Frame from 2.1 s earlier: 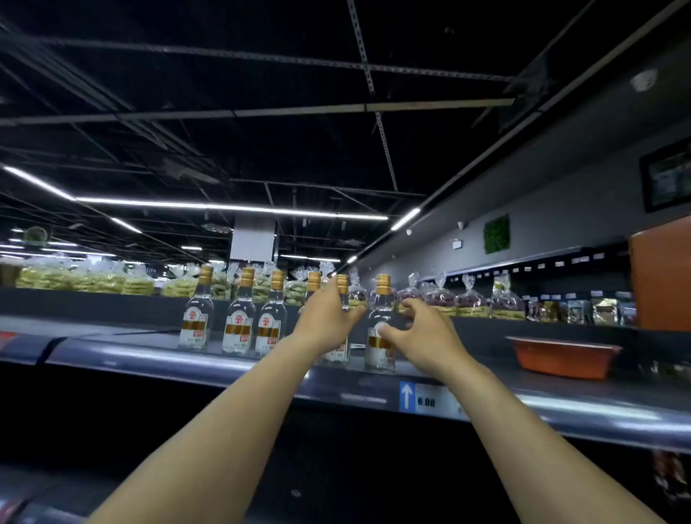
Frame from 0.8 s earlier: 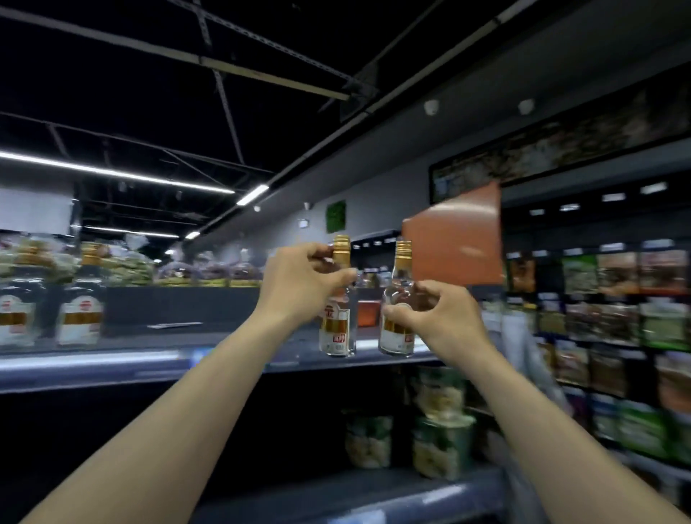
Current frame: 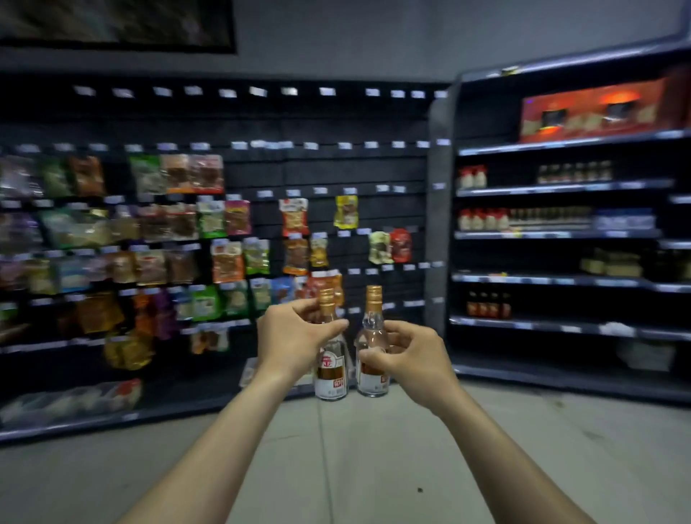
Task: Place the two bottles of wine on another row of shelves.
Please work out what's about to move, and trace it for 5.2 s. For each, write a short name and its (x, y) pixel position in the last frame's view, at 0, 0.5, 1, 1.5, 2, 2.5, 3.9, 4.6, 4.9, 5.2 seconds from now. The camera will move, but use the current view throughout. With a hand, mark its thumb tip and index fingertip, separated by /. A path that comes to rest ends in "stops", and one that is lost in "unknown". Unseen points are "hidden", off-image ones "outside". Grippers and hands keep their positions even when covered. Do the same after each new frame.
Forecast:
small clear gold-capped liquor bottle: (373, 346) (528, 306) (594, 279) (593, 257) (581, 239) (568, 222) (557, 225) (557, 223) stops
small clear gold-capped liquor bottle: (330, 350) (499, 301) (568, 281) (571, 260) (564, 232) (555, 218) (552, 220) (549, 222) (551, 219) (556, 215)
left hand: (352, 324)/(335, 311) (513, 292)/(507, 282) (580, 271)/(573, 267) (579, 251)/(573, 248) (570, 226)/(566, 225) (560, 211)/(550, 210) (555, 208)/(553, 205) (551, 211)/(548, 209) (553, 209)/(549, 204) (548, 215)/(547, 210)
right hand: (358, 356)/(364, 333) (520, 310)/(522, 298) (587, 284)/(590, 273) (587, 261)/(589, 252) (577, 241)/(581, 237) (565, 223)/(568, 219) (558, 228)/(559, 223) (557, 226)/(558, 222) (558, 226)/(560, 221) (564, 225)/(566, 219)

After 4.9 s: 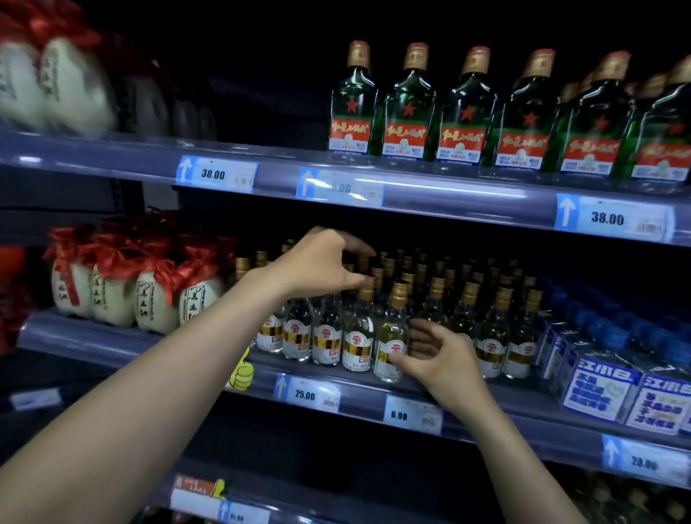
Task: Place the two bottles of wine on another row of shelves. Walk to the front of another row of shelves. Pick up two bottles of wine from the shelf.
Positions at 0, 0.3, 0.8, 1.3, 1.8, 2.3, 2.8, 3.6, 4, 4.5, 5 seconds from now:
left hand: (374, 281)/(373, 252) (324, 324)/(325, 295) outside unknown
right hand: (388, 361)/(411, 323) (406, 374)/(421, 341) outside unknown

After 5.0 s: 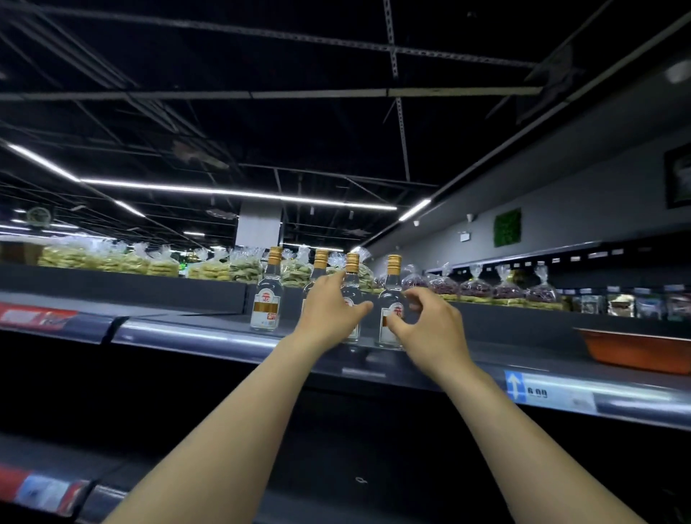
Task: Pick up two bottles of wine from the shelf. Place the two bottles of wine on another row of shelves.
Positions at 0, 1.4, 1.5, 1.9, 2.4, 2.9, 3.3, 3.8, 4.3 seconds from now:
small clear gold-capped liquor bottle: (391, 307) outside outside hidden hidden hidden hidden hidden hidden
small clear gold-capped liquor bottle: (350, 301) outside outside hidden hidden hidden hidden hidden hidden
left hand: (372, 302)/(342, 269) outside outside unknown
right hand: (388, 315)/(400, 298) outside outside unknown

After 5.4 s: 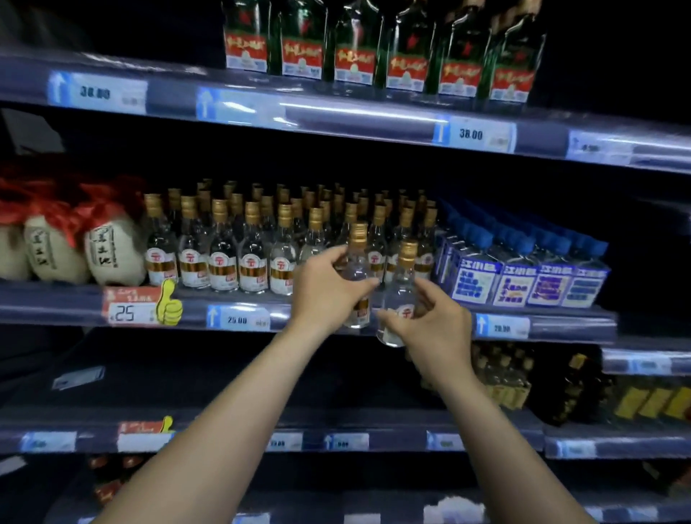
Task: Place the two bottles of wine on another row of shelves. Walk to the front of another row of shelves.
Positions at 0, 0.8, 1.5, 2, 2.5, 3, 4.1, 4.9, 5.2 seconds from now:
small clear gold-capped liquor bottle: (399, 298) (386, 262) (379, 264) (374, 263) (375, 262) (375, 262) hidden hidden hidden
small clear gold-capped liquor bottle: (356, 280) (352, 263) (346, 266) (343, 262) (344, 258) (344, 258) hidden hidden hidden
left hand: (381, 284)/(368, 262) (378, 263)/(348, 220) (365, 230)/(363, 208) (360, 228)/(364, 194) (343, 289)/(347, 263) outside unknown
right hand: (375, 311)/(408, 275) (368, 281)/(389, 245) (372, 288)/(382, 254) (366, 286)/(384, 249) (388, 318)/(400, 292) outside unknown

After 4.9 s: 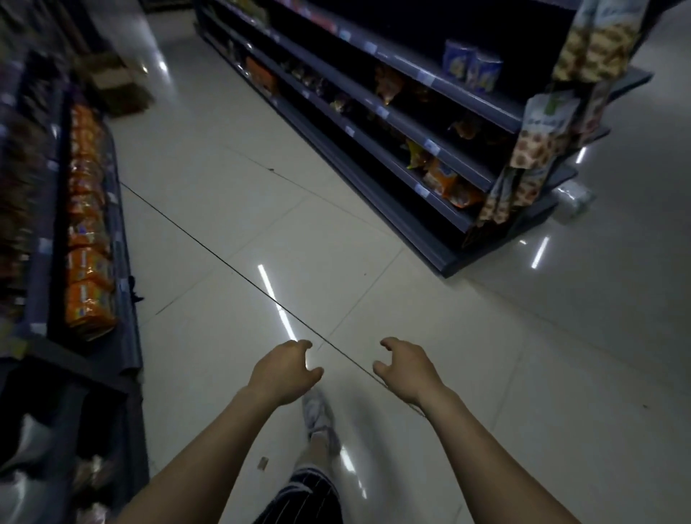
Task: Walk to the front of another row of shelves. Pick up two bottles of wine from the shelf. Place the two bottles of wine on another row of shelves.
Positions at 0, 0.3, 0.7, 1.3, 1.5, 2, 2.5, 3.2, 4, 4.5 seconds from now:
small clear gold-capped liquor bottle: hidden hidden hidden outside outside outside outside outside outside (361, 97)
small clear gold-capped liquor bottle: hidden hidden hidden outside outside outside outside outside outside (399, 89)
left hand: (324, 368)/(307, 340) (308, 248)/(296, 235) (313, 153)/(306, 146) outside outside outside outside outside outside (379, 104)/(403, 88)
right hand: (374, 364)/(385, 343) (350, 245)/(359, 235) (345, 150)/(352, 146) outside outside outside outside outside outside (367, 112)/(361, 105)

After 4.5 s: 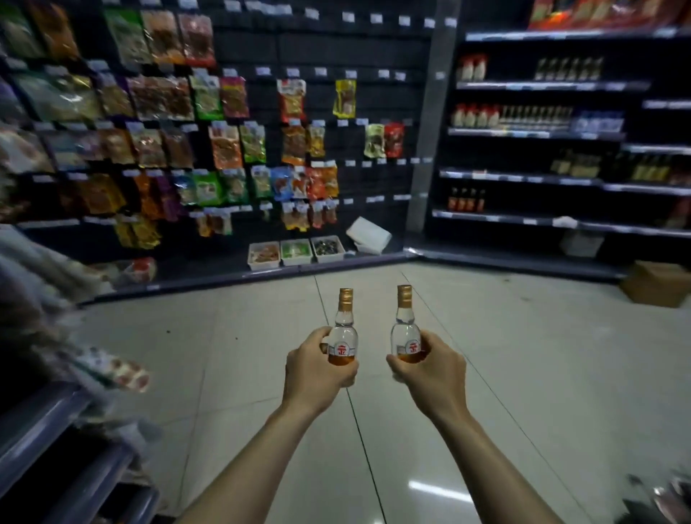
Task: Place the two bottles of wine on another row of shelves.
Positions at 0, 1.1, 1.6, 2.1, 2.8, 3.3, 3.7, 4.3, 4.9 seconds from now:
small clear gold-capped liquor bottle: (406, 337) (501, 240) (527, 212) (545, 188) (578, 157) (578, 126) (577, 119) stops
small clear gold-capped liquor bottle: (342, 338) (471, 233) (501, 208) (526, 185) (562, 153) (568, 122) stops
left hand: (362, 363)/(341, 332) (477, 242)/(469, 232) (506, 215)/(499, 207) (530, 190)/(526, 184) (566, 159)/(562, 152) (572, 126)/(565, 120) (570, 123)/(561, 116) (569, 124)/(562, 115) (566, 127)/(560, 118)
right hand: (386, 360)/(401, 349) (489, 248)/(498, 246) (517, 218)/(524, 217) (536, 193)/(544, 192) (570, 163)/(576, 160) (570, 132)/(576, 129) (570, 123)/(575, 120) stops

